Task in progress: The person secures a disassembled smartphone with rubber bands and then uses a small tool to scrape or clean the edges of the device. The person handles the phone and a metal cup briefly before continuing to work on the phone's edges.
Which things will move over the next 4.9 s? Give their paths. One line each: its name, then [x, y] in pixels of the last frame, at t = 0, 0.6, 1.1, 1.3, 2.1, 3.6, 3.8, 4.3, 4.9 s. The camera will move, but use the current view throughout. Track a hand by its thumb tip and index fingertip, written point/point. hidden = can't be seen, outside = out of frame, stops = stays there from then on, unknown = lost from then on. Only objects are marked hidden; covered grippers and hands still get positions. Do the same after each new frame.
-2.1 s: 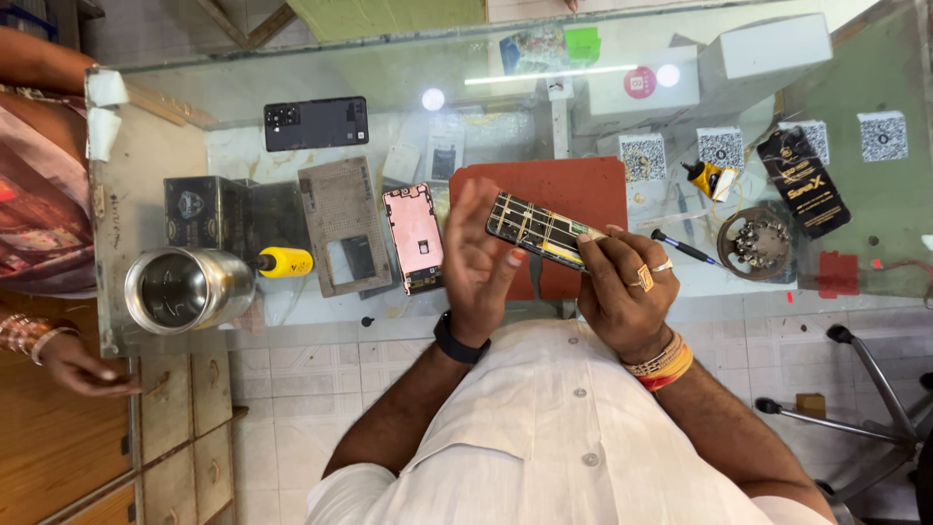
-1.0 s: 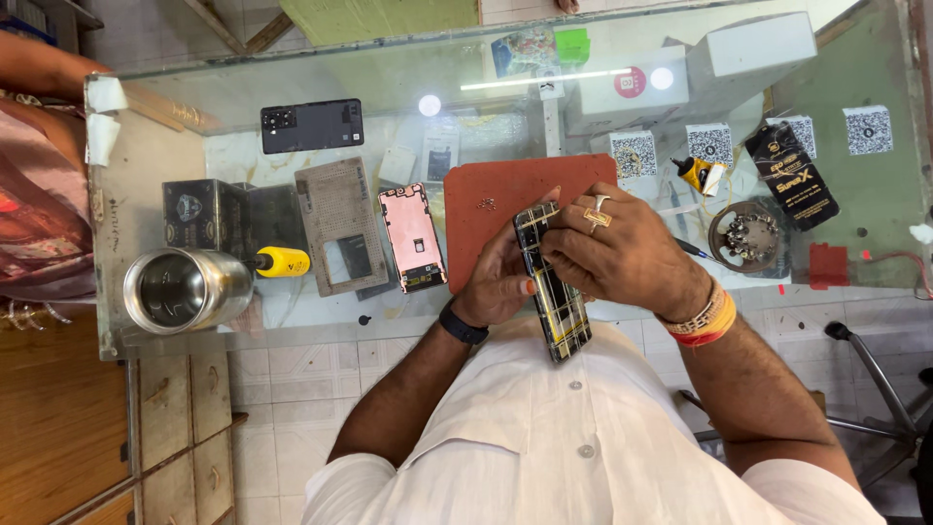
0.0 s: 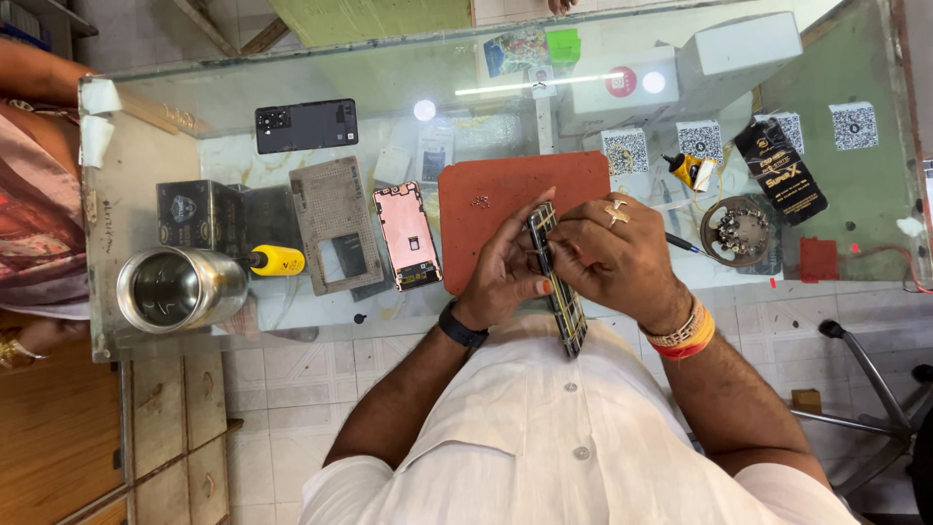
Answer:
black smartphone wrapped in rubber bands: [555, 280] [557, 283] [558, 283] [557, 284] [559, 263] [553, 206] [569, 204] [561, 241] [544, 227]
left hand: [549, 286]/[546, 191] [541, 283]/[555, 194] [542, 284]/[560, 195] [539, 283]/[559, 197] [560, 259]/[544, 185] [547, 213]/[502, 163] [530, 205]/[489, 153] [546, 251]/[552, 219] [529, 243]/[528, 231]
right hand: [557, 245]/[558, 236] [559, 255]/[585, 237] [565, 255]/[595, 235] [562, 257]/[590, 244] [568, 234]/[572, 221] [570, 243]/[579, 219] [597, 231]/[599, 215] [593, 249]/[585, 231] [645, 189]/[649, 168]

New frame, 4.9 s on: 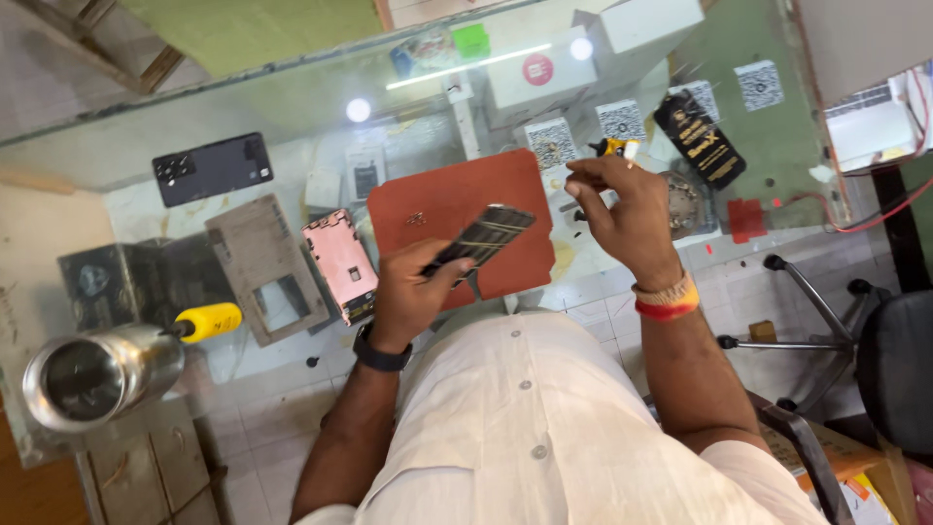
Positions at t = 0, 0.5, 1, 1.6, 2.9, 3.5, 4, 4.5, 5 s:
black smartphone wrapped in rubber bands: [478, 244] [419, 246] [490, 251] [558, 244] [487, 236] [510, 231] [506, 229] [551, 268] [555, 272]
thin tan rubber band: hidden hidden hidden hidden hidden hidden [560, 242] [562, 267] [554, 251]
left hand: [466, 262]/[464, 250] [411, 253]/[419, 243] [478, 258]/[491, 248] [549, 253]/[560, 240] [474, 260]/[489, 233] [495, 237]/[517, 226] [489, 228]/[510, 225] [536, 271]/[526, 264] [547, 284]/[540, 272]
right hand: [569, 190]/[569, 169] [554, 181]/[559, 179] [522, 265]/[525, 257] [590, 247]/[592, 242] [526, 249]/[533, 242] [541, 243]/[540, 232] [624, 227]/[630, 261] [558, 295]/[573, 198] [572, 301]/[540, 222]

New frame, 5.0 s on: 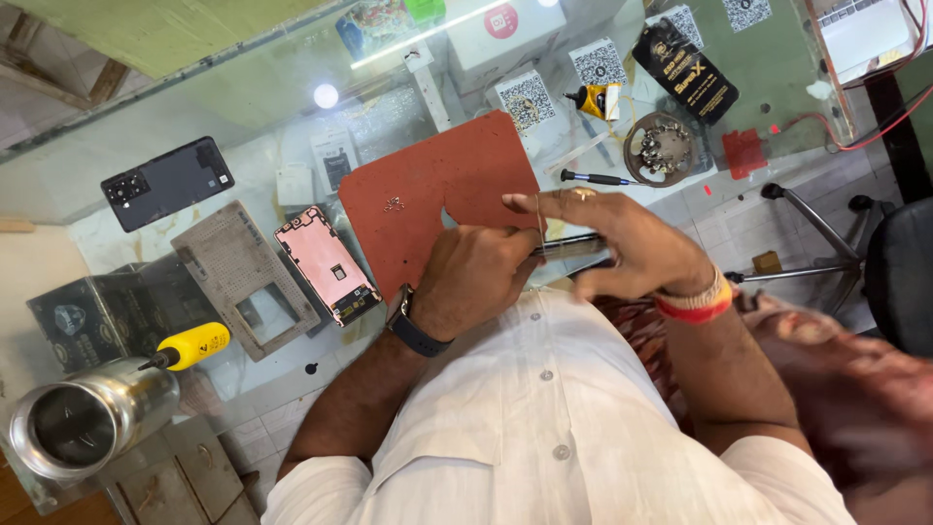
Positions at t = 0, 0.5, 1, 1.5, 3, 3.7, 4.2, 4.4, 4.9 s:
black smartphone wrapped in rubber bands: [547, 248] [448, 171] [528, 250] [448, 163] [529, 226] [519, 261] [521, 284] [523, 284] [526, 236]
thin tan rubber band: [541, 227] [586, 175] [554, 177] [519, 180] hidden hidden hidden hidden hidden
left hand: [539, 263]/[530, 250] [434, 172]/[445, 166] [519, 263]/[514, 248] [431, 165]/[446, 155] [513, 224]/[524, 194] [510, 264]/[510, 245] [517, 281]/[528, 261] [519, 280]/[519, 269] [513, 237]/[506, 223]
right hand: [568, 281]/[521, 197] [751, 197]/[731, 199] [530, 287]/[508, 180] [715, 235]/[667, 249] [565, 234]/[591, 194] [586, 220]/[589, 187] [548, 237]/[546, 228] [550, 234]/[555, 227] [594, 199]/[585, 160]

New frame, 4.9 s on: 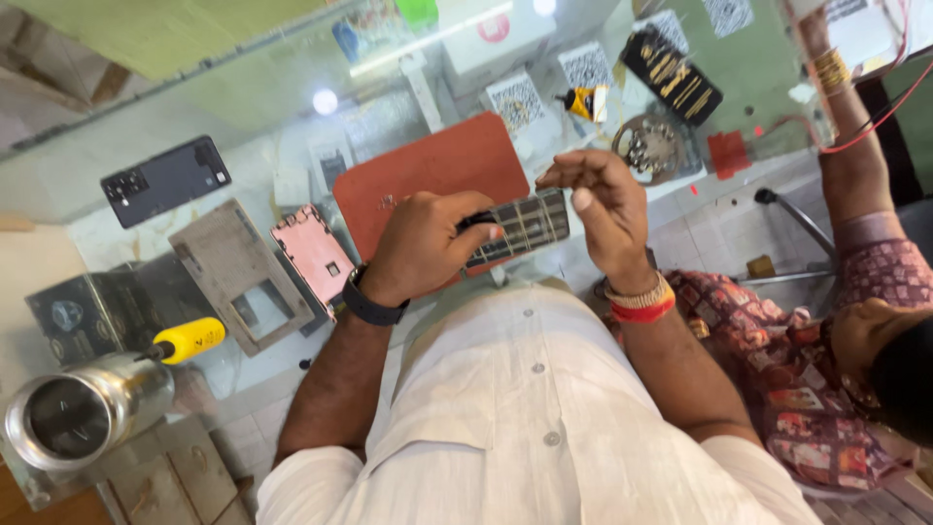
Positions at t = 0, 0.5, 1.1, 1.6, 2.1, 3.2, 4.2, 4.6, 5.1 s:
black smartphone wrapped in rubber bands: [510, 230] [512, 203] [515, 253] [510, 258] [505, 224] [449, 187] [439, 172] [432, 169] [476, 167]
left hand: [497, 231]/[491, 218] [492, 198]/[500, 192] [507, 251]/[503, 238] [508, 250]/[504, 244] [498, 223]/[497, 210] [417, 219]/[419, 112] [419, 175]/[389, 114] [445, 188]/[370, 109] [434, 185]/[439, 123]
right hand: [573, 195]/[565, 158] [570, 188]/[576, 183] [568, 197]/[563, 187] [547, 200]/[552, 192] [531, 228]/[527, 203] [527, 193]/[502, 190] [491, 229]/[505, 189] [485, 230]/[501, 202] [497, 210]/[511, 169]

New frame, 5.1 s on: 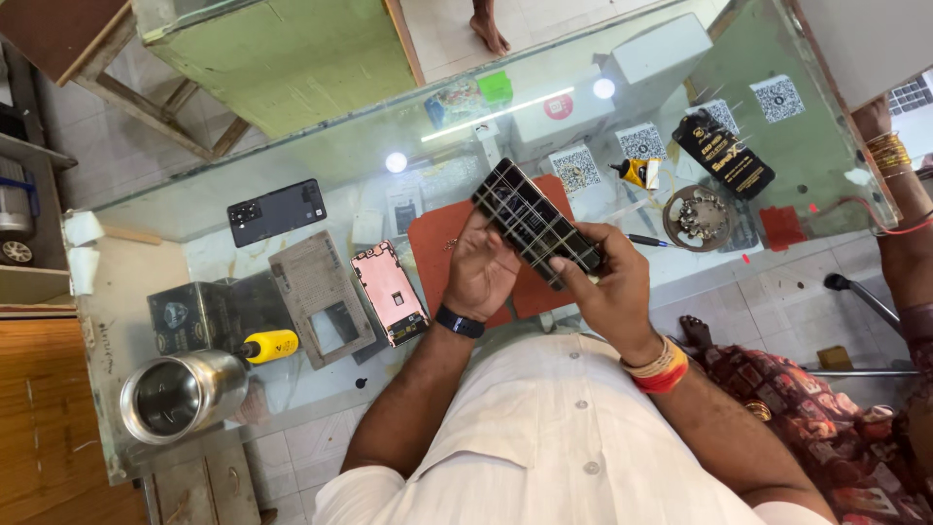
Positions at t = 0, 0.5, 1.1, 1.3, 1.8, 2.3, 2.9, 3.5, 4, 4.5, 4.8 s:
black smartphone wrapped in rubber bands: [538, 225] [528, 236] [517, 238] [517, 235] [523, 238] [521, 231] [524, 233] [530, 240] stops
left hand: [501, 236]/[509, 185] [513, 229]/[512, 181] [514, 236]/[507, 178] [516, 233]/[510, 177] [516, 226]/[504, 178] [517, 216]/[509, 182] [519, 217]/[508, 183] [531, 220]/[518, 185] stops
right hand: [554, 262]/[569, 228] [539, 277]/[556, 248] [540, 272]/[535, 240] [540, 273]/[535, 239] [531, 269]/[530, 232] [522, 259]/[528, 224] [528, 259]/[532, 223] [536, 273]/[538, 227] [571, 258]/[547, 227] stops

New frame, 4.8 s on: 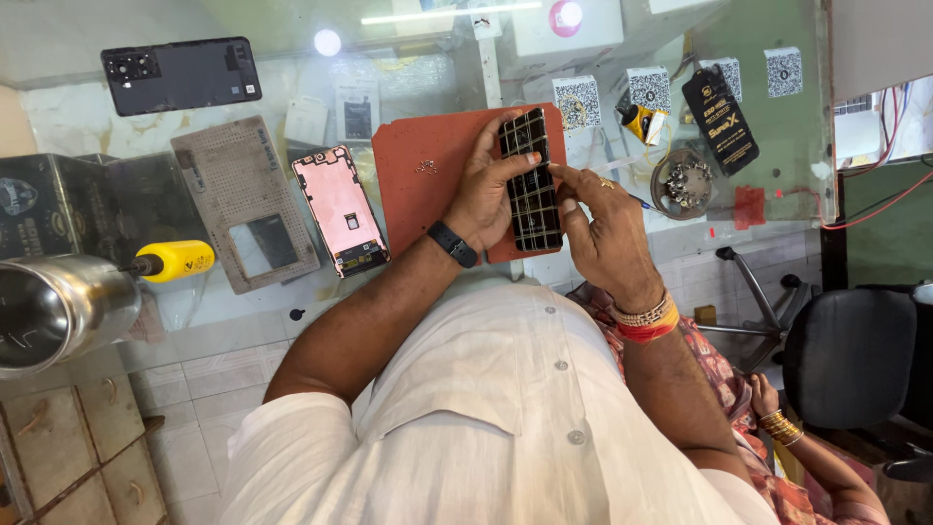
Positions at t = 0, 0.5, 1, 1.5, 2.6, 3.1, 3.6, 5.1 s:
black smartphone wrapped in rubber bands: [531, 179] [530, 179] [530, 178] [531, 178] [531, 174] [528, 192] [526, 199] [531, 220]
left hand: [537, 155]/[522, 109] [536, 155]/[523, 108] [535, 153]/[523, 109] [536, 151]/[521, 108] [515, 156]/[519, 88] [481, 204]/[510, 75] [508, 188]/[513, 92] [531, 205]/[528, 179]
right hand: [569, 203]/[552, 167] [570, 199]/[554, 167] [568, 199]/[553, 165] [568, 198]/[553, 164] [549, 210]/[557, 195] [552, 226]/[556, 220] [544, 226]/[558, 219] [556, 218]/[511, 217]

